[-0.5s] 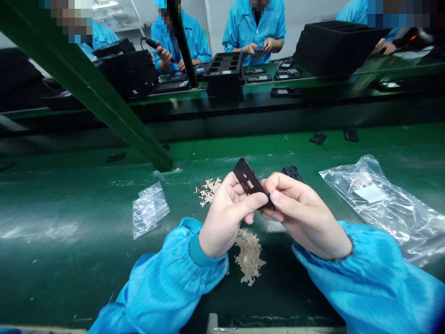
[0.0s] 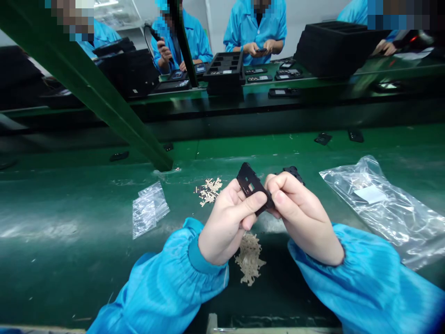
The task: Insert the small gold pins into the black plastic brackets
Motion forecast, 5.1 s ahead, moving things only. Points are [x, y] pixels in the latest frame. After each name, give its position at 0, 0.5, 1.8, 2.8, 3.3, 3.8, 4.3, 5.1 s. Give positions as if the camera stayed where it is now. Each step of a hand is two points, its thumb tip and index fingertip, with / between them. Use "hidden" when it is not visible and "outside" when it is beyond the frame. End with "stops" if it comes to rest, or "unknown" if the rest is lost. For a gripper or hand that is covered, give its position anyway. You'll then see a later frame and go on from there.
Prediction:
black plastic bracket: [254, 187] [253, 190] [243, 175] [276, 140] stops
small gold pin: hidden hidden hidden [229, 199] [250, 178] [249, 179] [249, 184] [246, 182]
left hand: [268, 191]/[258, 192] [270, 190]/[259, 194] [253, 176]/[244, 171] [229, 197]/[228, 200] [248, 184]/[247, 185] [244, 184]/[244, 185] [243, 187]/[246, 190] [240, 185]/[241, 190]
right hand: [274, 190]/[276, 204] [271, 192]/[273, 205] [262, 179]/[263, 188] [244, 197]/[243, 199] [252, 179]/[254, 187] [252, 185]/[250, 184] [252, 186]/[249, 192] [258, 182]/[257, 190]

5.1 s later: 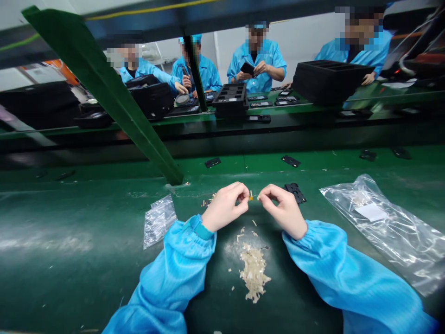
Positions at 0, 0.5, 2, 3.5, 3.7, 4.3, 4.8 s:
black plastic bracket: [213, 162] [213, 162] [230, 161] [260, 190] [262, 191] [270, 198] [273, 198]
small gold pin: [250, 197] [251, 204] [264, 191] [272, 200] [272, 202] hidden hidden
left hand: [245, 200]/[246, 203] [246, 204]/[248, 208] [232, 161]/[229, 157] [264, 202]/[260, 198] [265, 203]/[261, 203] [271, 206]/[267, 214] [274, 208]/[272, 209]
right hand: [261, 197]/[260, 204] [253, 203]/[254, 208] [268, 192]/[268, 196] [277, 199]/[280, 208] [277, 202]/[281, 211] [281, 204]/[284, 215] [289, 207]/[291, 217]

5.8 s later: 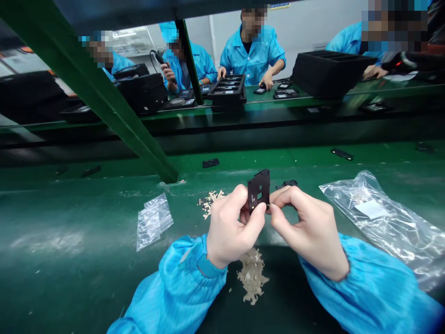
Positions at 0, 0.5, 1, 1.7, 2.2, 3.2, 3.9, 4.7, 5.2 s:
left hand: [261, 205]/[259, 198] [262, 207]/[258, 208] [263, 208]/[261, 202] [264, 207]/[261, 206] [263, 208]/[260, 203] [262, 206]/[259, 193] [261, 207]/[259, 199] [270, 204]/[267, 197] [270, 204]/[272, 199]
right hand: [275, 204]/[279, 215] [273, 205]/[277, 214] [271, 203]/[278, 212] [274, 205]/[278, 214] [276, 206]/[279, 212] [277, 205]/[283, 214] [280, 213]/[286, 225] [277, 211]/[282, 219] [280, 208]/[281, 221]

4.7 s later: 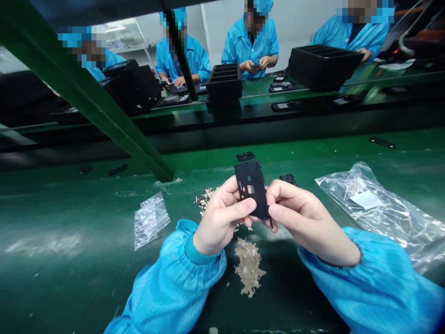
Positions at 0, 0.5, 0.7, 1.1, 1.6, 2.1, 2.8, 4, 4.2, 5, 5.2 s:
black plastic bracket: [252, 188] [247, 192] [242, 196] [235, 199] [236, 196] [231, 190] [211, 151] [213, 164] stops
left hand: [260, 199]/[258, 192] [261, 199]/[263, 194] [260, 201]/[262, 201] [260, 201]/[262, 203] [261, 199]/[259, 199] [257, 201]/[251, 184] [219, 153]/[218, 154] [227, 197]/[228, 188] [231, 197]/[232, 192] [229, 193]/[229, 195] [228, 192]/[229, 196]
right hand: [267, 206]/[273, 214] [270, 203]/[273, 215] [271, 202]/[271, 213] [267, 205]/[267, 210] [275, 202]/[270, 217] [266, 198]/[272, 215] [239, 208]/[240, 210] [243, 246]/[227, 247] [240, 258]/[226, 267] [243, 228]/[236, 236] [247, 223]/[241, 227]

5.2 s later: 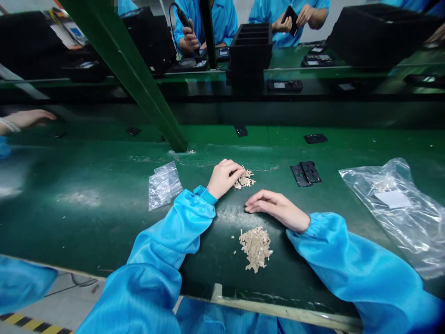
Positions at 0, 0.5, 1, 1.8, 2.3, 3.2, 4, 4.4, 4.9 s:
small gold pin: hidden hidden hidden hidden [257, 212] [265, 206] [274, 162] [275, 162] [274, 166]
left hand: [244, 170]/[244, 174] [245, 171]/[243, 171] [244, 176]/[249, 177] [246, 178]/[255, 178] [251, 208]/[268, 215] [242, 208]/[261, 206] [276, 159]/[270, 155] [276, 165]/[272, 158] [273, 172]/[273, 163]
right hand: [266, 201]/[257, 204] [258, 209]/[257, 205] [268, 204]/[267, 212] [281, 185]/[274, 212] [296, 177]/[285, 203] [285, 184]/[281, 198] [280, 167]/[285, 166] [280, 169]/[275, 169] [279, 171]/[270, 172]

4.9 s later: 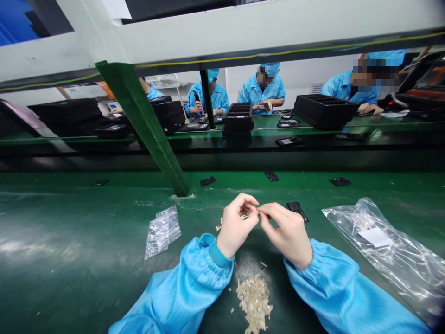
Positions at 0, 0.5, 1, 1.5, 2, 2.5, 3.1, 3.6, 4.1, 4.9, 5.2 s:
black plastic bracket: [208, 181] [208, 181] [208, 181] [208, 181] [208, 181] [208, 181] [208, 181] [208, 181] [268, 174] [266, 212] [261, 209]
small gold pin: [258, 210] [258, 210] [255, 207] [259, 216] [255, 218] [256, 221] [254, 216] hidden hidden hidden hidden
left hand: [258, 214]/[257, 207] [254, 215]/[258, 209] [249, 211]/[256, 205] [253, 221]/[264, 213] [251, 218]/[257, 206] [250, 222]/[258, 209] [252, 216]/[252, 204] [235, 185]/[235, 184] [250, 177]/[245, 172] [261, 218]/[253, 223] [260, 221]/[253, 228]
right hand: [263, 214]/[255, 215] [262, 215]/[257, 218] [272, 211]/[269, 219] [263, 219]/[263, 226] [264, 218]/[264, 223] [260, 221]/[261, 227] [262, 225]/[260, 230] [273, 211]/[271, 215] [258, 211]/[264, 213] [280, 217]/[284, 224] [278, 219]/[281, 227]

